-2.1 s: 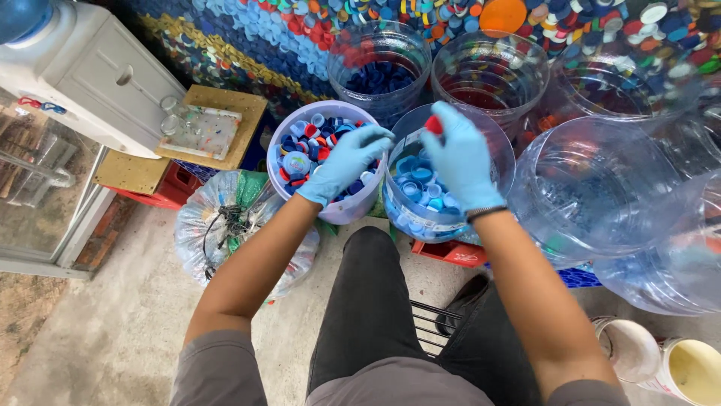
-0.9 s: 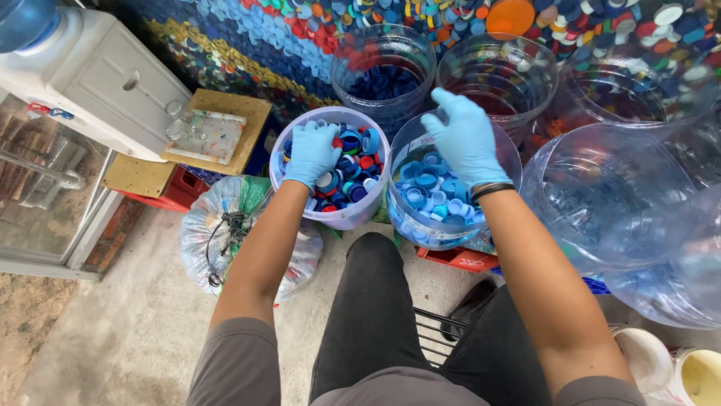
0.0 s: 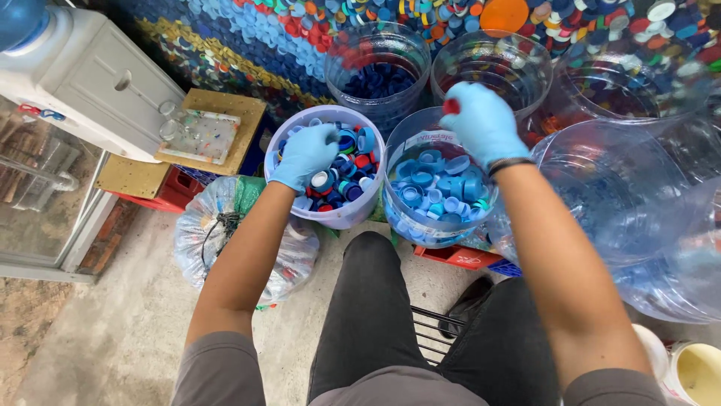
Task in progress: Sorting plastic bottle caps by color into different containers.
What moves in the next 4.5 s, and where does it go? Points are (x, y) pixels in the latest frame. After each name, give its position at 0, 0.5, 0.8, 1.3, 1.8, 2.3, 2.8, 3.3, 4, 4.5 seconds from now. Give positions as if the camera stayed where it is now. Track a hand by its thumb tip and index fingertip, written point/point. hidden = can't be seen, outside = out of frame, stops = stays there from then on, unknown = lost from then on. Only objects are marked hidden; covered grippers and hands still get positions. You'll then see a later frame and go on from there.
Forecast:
red bottle cap: hidden (308, 136) (363, 129) (436, 103) (498, 76) hidden hidden hidden hidden hidden
red bottle cap: hidden hidden hidden hidden hidden hidden hidden hidden (337, 129) (431, 103)
left hand: (336, 145)/(338, 141) (331, 160)/(319, 155) (366, 129)/(368, 143) (427, 96)/(428, 95) (323, 159)/(314, 151) (319, 148)/(317, 143) (315, 146)/(318, 144) (323, 144)/(319, 140) (338, 128)/(339, 127) (360, 129)/(364, 124)
right hand: (442, 121)/(446, 99) (510, 63)/(528, 32) (453, 93)/(449, 73) (431, 112)/(436, 83) (502, 70)/(530, 27) (476, 78)/(484, 48) (436, 111)/(441, 84) (431, 115)/(438, 87) (396, 140)/(393, 105) (426, 114)/(429, 89)

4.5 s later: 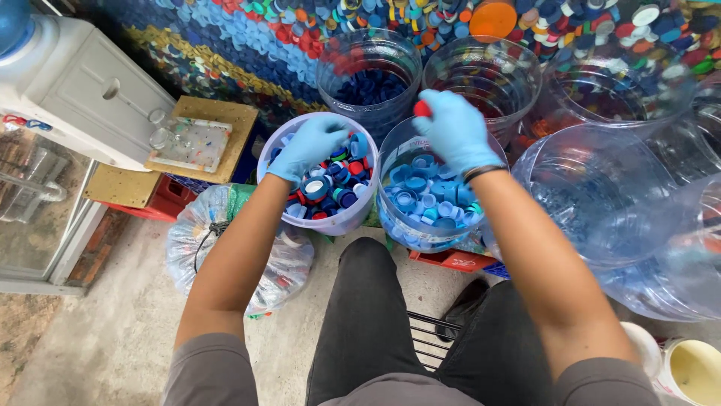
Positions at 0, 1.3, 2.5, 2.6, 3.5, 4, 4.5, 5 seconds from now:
left hand: (352, 136)/(356, 131) (345, 144)/(348, 139) (342, 182)/(346, 170) (340, 178)/(344, 169) (360, 87)/(357, 77) (328, 119)/(328, 120) (320, 157)/(321, 141) (314, 154)/(317, 137)
right hand: (417, 120)/(420, 95) (367, 160)/(361, 133) (449, 93)/(455, 63) (431, 99)/(437, 72) (387, 153)/(390, 122) (433, 201)/(436, 175) (418, 217)/(417, 191) (408, 221)/(406, 198)

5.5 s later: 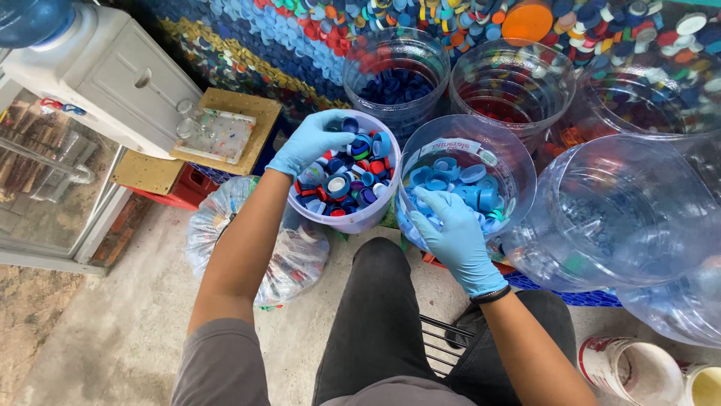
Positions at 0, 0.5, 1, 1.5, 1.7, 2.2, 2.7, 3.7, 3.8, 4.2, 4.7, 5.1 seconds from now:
blue bottle cap: hidden hidden hidden (344, 111) (382, 82) hidden hidden hidden hidden hidden hidden hidden
left hand: (359, 138)/(358, 119) (391, 76)/(371, 58) (332, 169)/(332, 162) (349, 126)/(350, 121) (378, 78)/(378, 79) (360, 153)/(360, 148) (365, 139)/(365, 136) (342, 144)/(342, 145) (339, 165)/(340, 153) (336, 151)/(338, 149) (337, 145)/(339, 140) (387, 151)/(388, 146)
right hand: (412, 212)/(413, 188) (443, 213)/(447, 192) (443, 216)/(445, 191) (444, 216)/(447, 192) (446, 215)/(451, 193) (447, 215)/(450, 188) (441, 213)/(445, 186) (433, 213)/(439, 185) (432, 214)/(438, 186) (433, 214)/(438, 186) (433, 214)/(439, 187) (384, 185)/(395, 144)

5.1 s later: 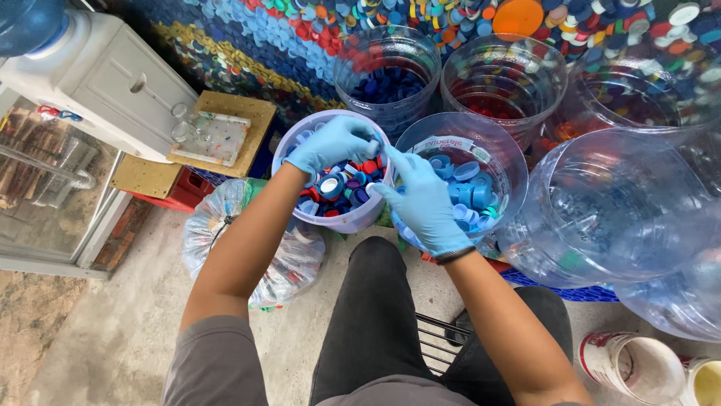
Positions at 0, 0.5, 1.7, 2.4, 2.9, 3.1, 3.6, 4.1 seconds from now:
light blue bottle cap: (373, 147) (413, 164) hidden hidden hidden hidden hidden hidden
green bottle cap: hidden hidden (353, 152) (349, 148) (366, 149) (405, 181) (558, 187) hidden
left hand: (379, 150)/(380, 146) (384, 150)/(390, 144) (345, 149)/(347, 144) (343, 147)/(341, 145) (365, 146)/(368, 144) (407, 172)/(415, 169) (362, 167)/(369, 166) (345, 196)/(344, 189)
right hand: (376, 185)/(386, 143) (401, 171)/(414, 153) (457, 207)/(459, 186) (455, 209)/(457, 187) (408, 203)/(418, 168) (395, 199)/(410, 151) (534, 195)/(564, 160) (567, 202)/(605, 172)

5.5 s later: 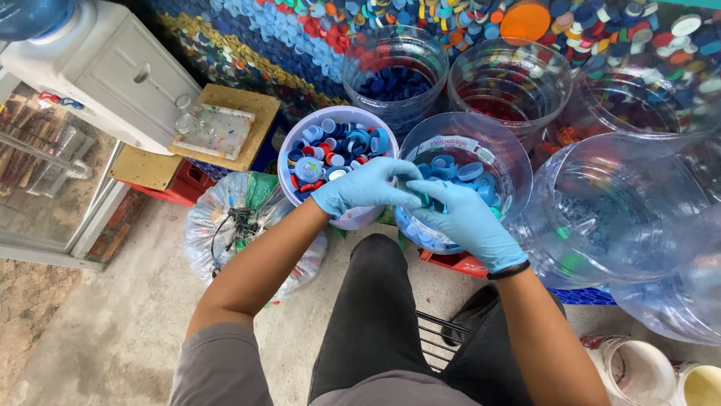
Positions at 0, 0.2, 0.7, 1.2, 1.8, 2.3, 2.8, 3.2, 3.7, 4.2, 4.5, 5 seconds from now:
teal green bottle cap: (422, 198) (442, 187) (596, 193) (616, 213) hidden hidden hidden hidden hidden hidden hidden hidden
red bottle cap: hidden hidden hidden hidden (367, 176) (411, 167) (519, 71) hidden hidden hidden hidden hidden
red bottle cap: hidden hidden hidden hidden hidden hidden hidden hidden (369, 157) (392, 158) (404, 154) (519, 81)
orange bottle cap: hidden hidden hidden hidden hidden hidden hidden hidden hidden (400, 150) (392, 154) (377, 158)
left hand: (422, 206)/(423, 188) (393, 165)/(396, 155) (347, 212)/(338, 199) (336, 191)/(338, 196) (364, 172)/(369, 156) (397, 169)/(400, 153) (359, 164)/(353, 164) (379, 165)/(376, 150) (372, 162)/(368, 151) (402, 165)/(396, 148) (394, 153)/(387, 148) (377, 155)/(376, 150)
right hand: (412, 205)/(411, 171) (432, 202)/(431, 173) (577, 207)/(591, 176) (610, 213)/(651, 183) (441, 197)/(447, 167) (405, 174)/(413, 155) (517, 77)/(527, 73) (532, 77)/(551, 71) (443, 126)/(445, 106) (393, 156)/(399, 134) (395, 166)/(393, 140) (507, 85)/(523, 65)

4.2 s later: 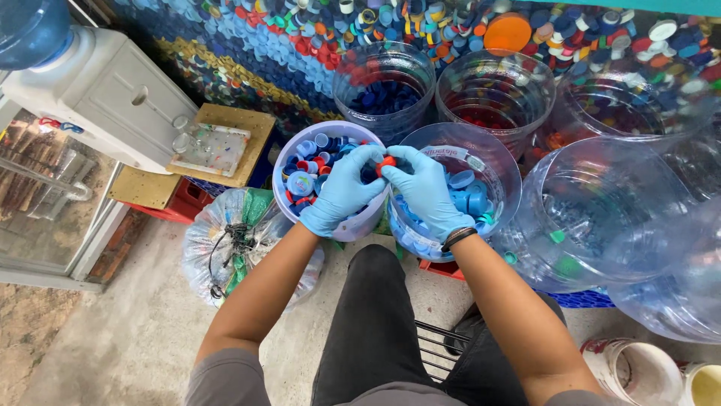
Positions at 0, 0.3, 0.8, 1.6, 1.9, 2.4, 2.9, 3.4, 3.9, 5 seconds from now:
red bottle cap: (382, 169) (393, 165) (503, 90) hidden hidden hidden hidden hidden hidden hidden
orange bottle cap: (389, 161) (382, 166) (368, 170) (438, 136) (597, 93) hidden hidden hidden hidden hidden
white bottle cap: hidden hidden hidden hidden hidden (369, 200) (369, 200) (372, 197) hidden (690, 104)
left hand: (391, 175)/(385, 160) (384, 164)/(377, 160) (368, 167)/(366, 162) (436, 126)/(432, 118) (413, 117)/(411, 114) (321, 168)/(328, 166) (333, 188)/(322, 179) (342, 178)/(335, 164) (362, 147)/(356, 151) (351, 193)/(360, 164)
right hand: (382, 167)/(387, 146) (385, 177)/(382, 152) (492, 95)/(506, 75) (432, 148)/(437, 116) (584, 100)/(599, 75) (644, 91)/(675, 66) (499, 160)/(502, 129) (368, 207)/(360, 189) (341, 178)/(346, 166) (708, 121)/(696, 80)

